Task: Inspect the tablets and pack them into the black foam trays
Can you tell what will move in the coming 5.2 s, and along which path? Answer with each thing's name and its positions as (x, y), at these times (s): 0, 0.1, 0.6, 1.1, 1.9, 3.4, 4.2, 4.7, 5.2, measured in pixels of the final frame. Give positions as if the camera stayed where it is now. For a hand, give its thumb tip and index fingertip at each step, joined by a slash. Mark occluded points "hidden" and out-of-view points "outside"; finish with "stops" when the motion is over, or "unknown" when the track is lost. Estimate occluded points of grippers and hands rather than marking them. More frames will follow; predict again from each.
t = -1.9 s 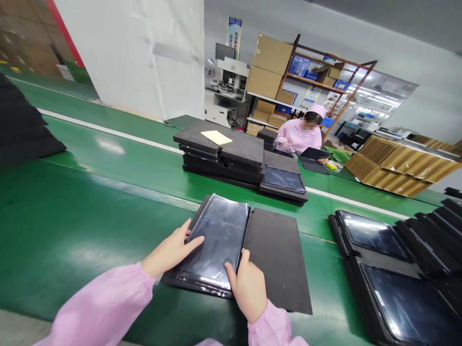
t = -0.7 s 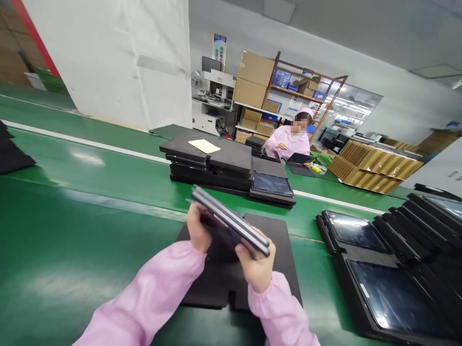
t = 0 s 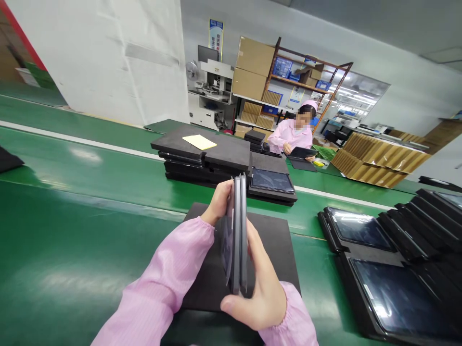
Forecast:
black tablet in clear film: (232, 235) (235, 235) (242, 231) (245, 236) (249, 231) (255, 220) (250, 234) (250, 237) (248, 240)
black tablet in clear film: (244, 235) (247, 233) (258, 229) (262, 234) (273, 229) (276, 217) (268, 234) (266, 237) (265, 241)
left hand: (234, 180)/(233, 195) (234, 180)/(237, 196) (245, 178)/(244, 193) (246, 182)/(241, 197) (252, 185)/(243, 200) (251, 181)/(243, 195) (252, 184)/(243, 199) stops
right hand: (214, 307)/(235, 216) (230, 302)/(242, 217) (258, 266)/(255, 217) (259, 268)/(255, 220) (271, 242)/(262, 215) (284, 260)/(261, 218) (261, 274)/(259, 224) (260, 288)/(261, 223) (263, 283)/(258, 227)

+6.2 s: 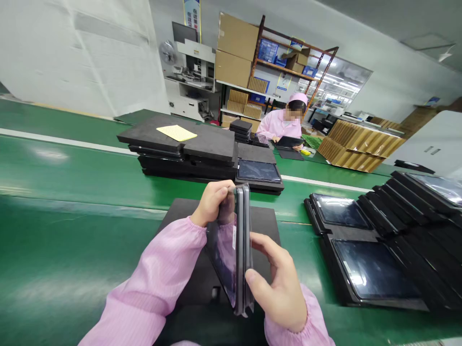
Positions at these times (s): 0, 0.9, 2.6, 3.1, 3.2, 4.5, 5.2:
black tablet in clear film: (228, 248) (231, 262) (228, 218) (232, 215) (232, 216) (231, 214) (237, 234)
black tablet in clear film: (248, 248) (252, 264) (241, 215) (244, 211) (244, 212) (245, 204) (254, 231)
left hand: (229, 187)/(228, 200) (234, 200)/(233, 208) (220, 152)/(227, 162) (223, 154)/(232, 166) (223, 155)/(232, 166) (223, 156)/(233, 167) (229, 157)/(236, 172)
right hand: (246, 270)/(237, 236) (255, 268)/(239, 254) (243, 281)/(238, 262) (246, 284)/(240, 259) (245, 287)/(237, 259) (254, 255)/(239, 223) (234, 162)/(233, 161)

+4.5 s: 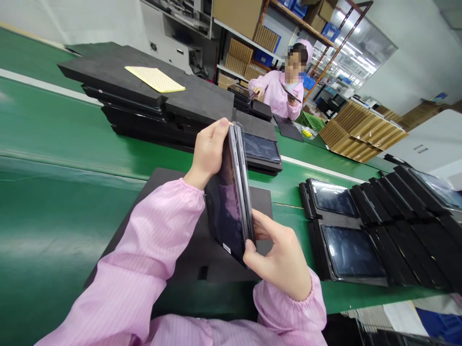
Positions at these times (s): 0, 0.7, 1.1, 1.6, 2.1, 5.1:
black tablet in clear film: (227, 197) (231, 218) (210, 203) (211, 202) (209, 207) (212, 209)
black tablet in clear film: (245, 187) (251, 216) (226, 198) (226, 196) (227, 203) (224, 207)
yellow sticker sheet: (155, 79) (155, 79) (151, 79) (186, 97) (220, 119) (247, 159)
left hand: (223, 117)/(233, 137) (231, 121)/(238, 144) (208, 121)/(208, 147) (208, 123)/(208, 145) (195, 116)/(203, 140) (195, 119)/(206, 139)
right hand: (250, 245)/(236, 208) (233, 132)/(232, 131) (150, 88)/(153, 81) (195, 97)/(196, 92) (231, 113)/(232, 111) (257, 141)/(259, 140)

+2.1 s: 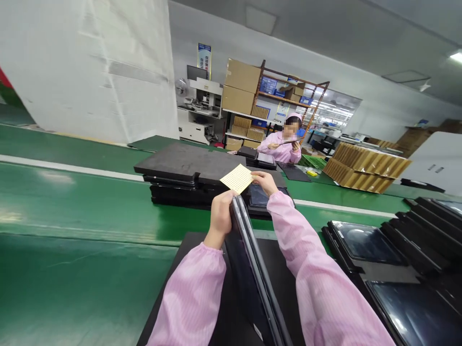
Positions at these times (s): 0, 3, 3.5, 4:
yellow sticker sheet: (238, 179) (265, 209) (266, 206) (258, 179)
right hand: (247, 173)/(247, 171) (271, 191)/(272, 189) (274, 191)/(275, 191) (261, 169)/(261, 169)

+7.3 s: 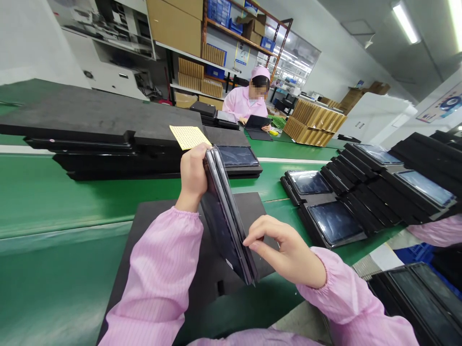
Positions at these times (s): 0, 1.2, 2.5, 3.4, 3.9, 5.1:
black tablet in clear film: (222, 217) (221, 217) (243, 222) (178, 194) (88, 103) (90, 112)
black tablet in clear film: (237, 215) (236, 212) hidden (140, 257) (157, 253) (186, 244)
left hand: (203, 144)/(208, 160) (203, 144)/(206, 162) (200, 165)/(219, 174) (84, 237)/(106, 231) (116, 231)/(135, 230) unknown
right hand: (248, 241)/(243, 251) (241, 245)/(235, 257) (264, 240)/(262, 222) (204, 165)/(215, 168) (103, 81)/(116, 85) (204, 251)/(166, 251)

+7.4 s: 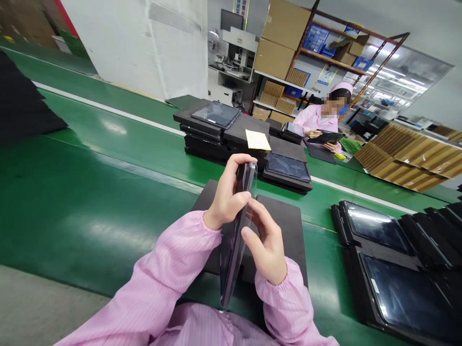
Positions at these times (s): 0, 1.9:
black tablet in clear film: (235, 235) (245, 248)
left hand: (248, 192)/(253, 163) (241, 192)/(243, 192)
right hand: (239, 227)/(239, 197) (230, 271)/(240, 234)

